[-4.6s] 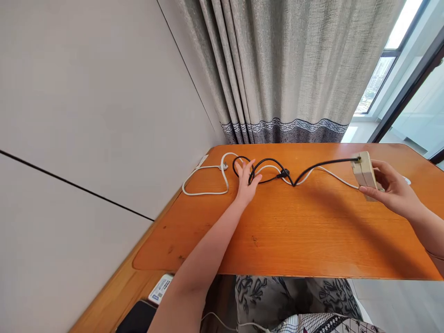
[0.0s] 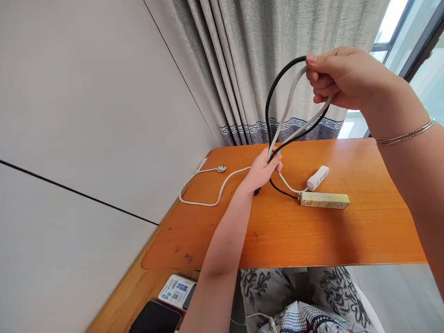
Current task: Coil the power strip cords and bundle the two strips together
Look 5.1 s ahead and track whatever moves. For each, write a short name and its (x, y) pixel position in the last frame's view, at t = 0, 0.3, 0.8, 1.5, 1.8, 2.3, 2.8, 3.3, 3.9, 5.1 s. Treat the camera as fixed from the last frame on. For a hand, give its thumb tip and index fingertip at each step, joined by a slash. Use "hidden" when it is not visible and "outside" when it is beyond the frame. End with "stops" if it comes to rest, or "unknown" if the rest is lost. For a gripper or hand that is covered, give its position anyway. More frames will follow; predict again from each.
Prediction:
white power strip with blue sockets and white cord: (318, 179) (314, 180) (299, 183) (274, 187) (272, 185) (276, 185) (280, 184) (278, 187) (283, 183) (287, 190)
cream power strip with black cord: (325, 200) (325, 200) (309, 201) (273, 211) (275, 206) (292, 214) (293, 212) (291, 212) (296, 212) (289, 224)
left hand: (285, 154)/(278, 157) (301, 179)/(293, 177) (288, 186)/(283, 196) (250, 155)/(252, 174) (246, 153)/(250, 170) (263, 160)/(270, 179) (273, 171)/(273, 180) (273, 181)/(269, 184) (274, 177)/(265, 169) (255, 169)/(259, 184)
right hand: (301, 61)/(315, 80) outside/(333, 19) (361, 39)/(366, 47) (346, 134)/(353, 146) (339, 169)/(328, 170) (269, 201)/(256, 202) (255, 147)/(247, 144) (277, 173)/(269, 163) (278, 171)/(283, 178) (278, 172)/(270, 171)

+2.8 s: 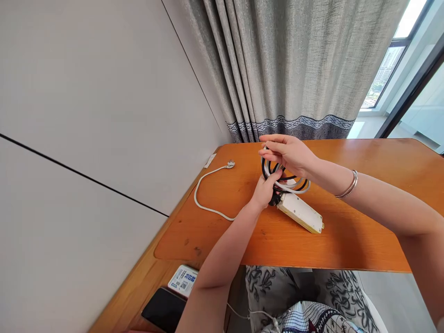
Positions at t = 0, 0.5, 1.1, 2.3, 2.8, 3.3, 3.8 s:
white power strip with blue sockets and white cord: (291, 183) (288, 186) (293, 182) (297, 189) (288, 187) (300, 186) (305, 184)
cream power strip with black cord: (301, 212) (298, 212) (303, 210) (299, 221) (291, 221) (298, 216) (298, 202)
left hand: (284, 170)/(283, 178) (284, 180)/(279, 182) (284, 176)/(275, 167) (267, 166)/(269, 182) (275, 168)/(274, 177) (287, 181)/(287, 165) (221, 182)/(210, 180)
right hand: (267, 144)/(259, 140) (287, 171)/(279, 160) (290, 170)/(293, 177) (289, 171)/(280, 169) (279, 172)/(276, 168) (294, 152)/(294, 156) (305, 143)/(308, 147)

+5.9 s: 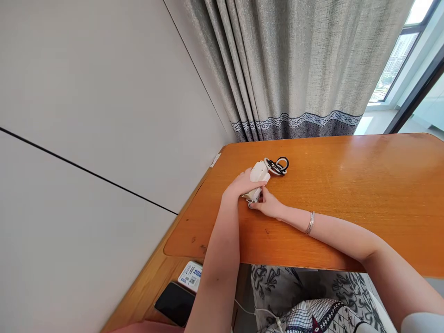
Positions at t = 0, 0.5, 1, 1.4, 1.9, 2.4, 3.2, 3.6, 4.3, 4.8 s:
white power strip with blue sockets and white cord: (255, 191) (247, 174) (236, 173) (241, 176) stops
cream power strip with black cord: (257, 177) (238, 170) (226, 171) stops
left hand: (266, 183)/(255, 172) (244, 175)/(233, 169) (234, 175)/(222, 170) (266, 168)/(265, 162) (284, 183)/(286, 183) stops
right hand: (248, 205)/(251, 188) (235, 194)/(235, 183) (236, 202)/(234, 192) (286, 201)/(282, 197) (308, 190)/(305, 189) (304, 195)/(302, 195) (302, 198)/(301, 198) stops

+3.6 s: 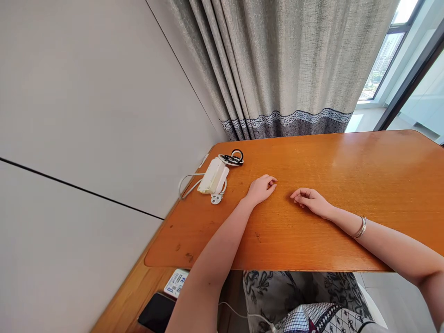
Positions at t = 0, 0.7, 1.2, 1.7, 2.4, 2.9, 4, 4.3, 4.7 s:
white power strip with blue sockets and white cord: (221, 179) (221, 179) (221, 179) (221, 179) (223, 177) (249, 174) (255, 192) (257, 197) (256, 197)
cream power strip with black cord: (212, 176) (212, 176) (212, 176) (212, 176) (214, 174) (242, 169) (261, 181) (253, 187) (252, 187)
left hand: (274, 185)/(277, 183) (274, 185)/(277, 183) (274, 185)/(277, 183) (230, 168)/(224, 158) (226, 181)/(208, 172) (250, 180)/(240, 165) (285, 188)/(290, 172) (289, 186)/(295, 185) (287, 189)/(294, 190)
right hand: (292, 199)/(292, 199) (292, 201)/(291, 200) (291, 202)/(291, 201) (291, 202)/(291, 202) (291, 203)/(290, 203) (295, 186)/(294, 185) (302, 178)/(301, 179) (294, 187)/(296, 188) (299, 185)/(300, 191)

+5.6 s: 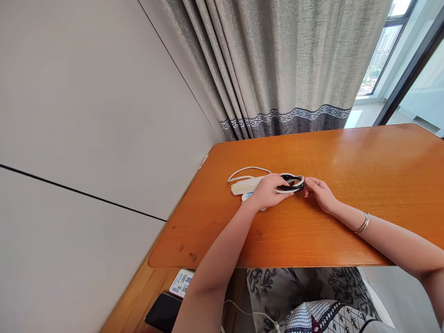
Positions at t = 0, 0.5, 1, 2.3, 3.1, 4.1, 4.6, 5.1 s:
white power strip with blue sockets and white cord: (249, 196) (251, 196) (254, 194) (264, 193) (260, 196) (260, 196) (260, 196) hidden
cream power strip with black cord: (250, 186) (251, 186) (253, 182) (238, 189) (240, 185) (278, 182) (276, 186) (284, 195)
left hand: (292, 192)/(291, 190) (284, 191)/(290, 189) (291, 197)/(291, 167) (269, 177)/(271, 174) (263, 176)/(258, 186) (259, 120)/(258, 142) (264, 125)/(267, 144) (306, 154)/(306, 163)
right hand: (304, 179)/(306, 190) (304, 182)/(306, 176) (324, 158)/(321, 149) (328, 184)/(323, 181) (358, 153)/(353, 149) (288, 182)/(282, 155) (299, 177)/(298, 176) (298, 184)/(297, 186)

